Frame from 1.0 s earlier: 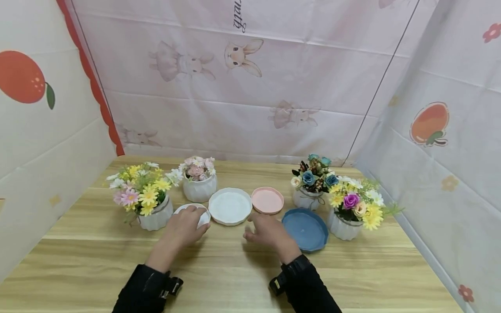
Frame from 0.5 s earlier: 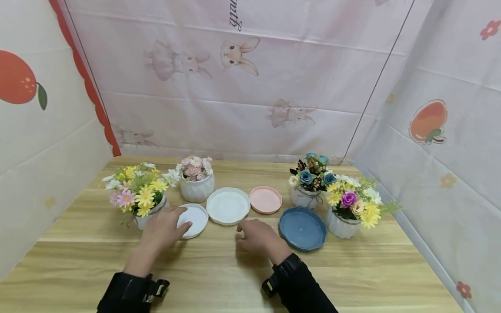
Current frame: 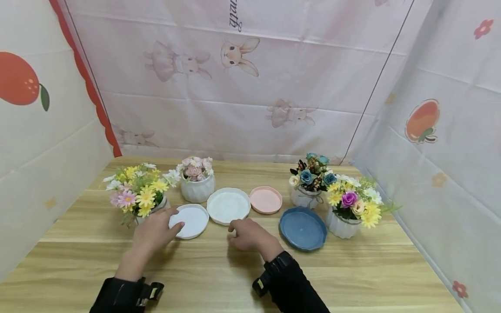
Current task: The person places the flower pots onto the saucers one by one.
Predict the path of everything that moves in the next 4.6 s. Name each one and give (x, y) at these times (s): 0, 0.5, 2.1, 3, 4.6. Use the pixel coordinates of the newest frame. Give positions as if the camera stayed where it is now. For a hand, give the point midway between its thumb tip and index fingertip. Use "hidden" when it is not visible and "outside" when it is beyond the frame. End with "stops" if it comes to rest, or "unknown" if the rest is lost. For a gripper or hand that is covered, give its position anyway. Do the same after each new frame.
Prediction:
left hand: (178, 217) (151, 225) (144, 203) (145, 200) (141, 195)
right hand: (226, 235) (216, 235) (200, 232) stops

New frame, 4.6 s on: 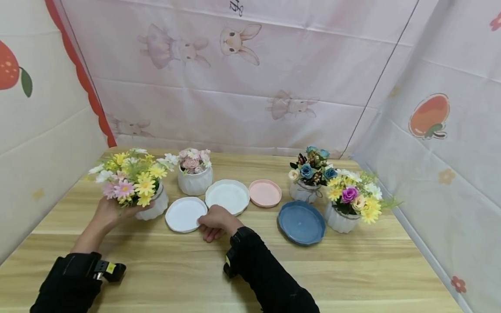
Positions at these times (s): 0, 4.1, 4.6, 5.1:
white pot with yellow and pink daisies: (139, 186) hidden hidden (148, 196)
small white saucer: (186, 214) (175, 219) (166, 219) (158, 219)
right hand: (198, 226) (190, 226) (181, 226) (176, 228)

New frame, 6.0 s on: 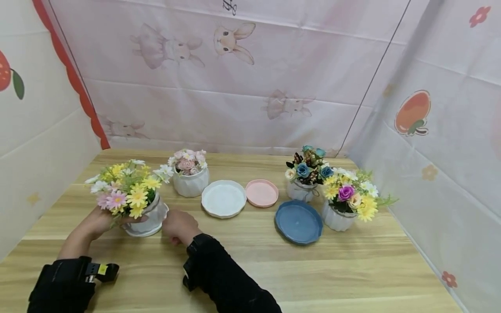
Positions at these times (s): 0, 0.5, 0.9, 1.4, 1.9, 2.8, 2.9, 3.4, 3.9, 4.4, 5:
right hand: (166, 227) (168, 231) (166, 233) (172, 230) (176, 227) (191, 217) (193, 217) (205, 214) (215, 214) (224, 213) (233, 211)

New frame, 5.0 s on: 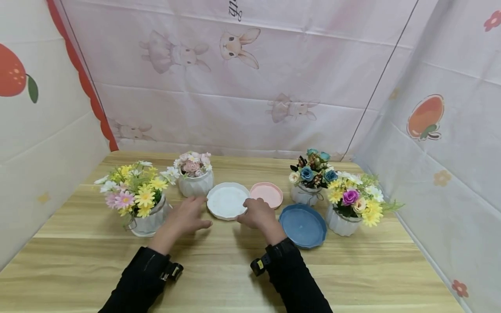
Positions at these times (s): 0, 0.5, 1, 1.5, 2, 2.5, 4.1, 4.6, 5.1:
large white scalloped saucer: (229, 201) (229, 201) (229, 200) (229, 199) (229, 200) (229, 201) (205, 214) stops
left hand: (206, 210) (206, 204) (194, 191) (189, 183) (185, 178) (187, 177) unknown
right hand: (237, 213) (241, 217) (243, 212) (244, 213) (244, 216) (245, 213) (228, 221) stops

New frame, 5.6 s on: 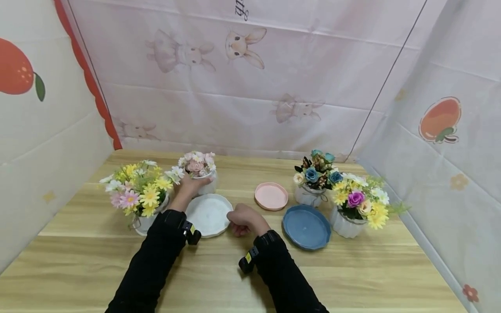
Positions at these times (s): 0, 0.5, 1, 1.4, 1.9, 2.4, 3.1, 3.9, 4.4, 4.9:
white pot with pale pink flowers: (199, 174) (199, 174) (199, 171) (202, 170) (203, 172) (208, 187) (208, 202) (209, 206) (210, 204) (209, 195)
left hand: (193, 174) (195, 174) (193, 169) (194, 165) (195, 169) (198, 185) (198, 197) (199, 200) (200, 199) (199, 190)

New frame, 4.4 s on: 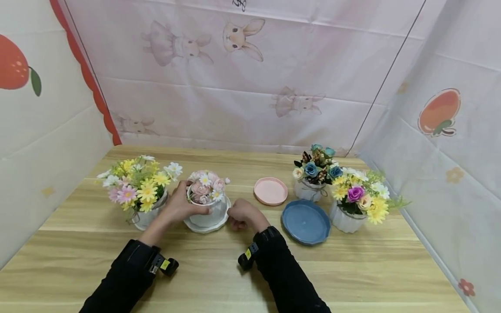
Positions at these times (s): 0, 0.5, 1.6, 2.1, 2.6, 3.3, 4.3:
white pot with pale pink flowers: (207, 199) (207, 191) (207, 180) stops
large white scalloped saucer: (207, 212) (206, 205) (207, 194) stops
left hand: (198, 194) (198, 186) (198, 177) (197, 175) (197, 175) (197, 180) (203, 209)
right hand: (227, 218) (226, 210) (224, 200) (223, 200) (223, 200) (224, 205) (232, 209)

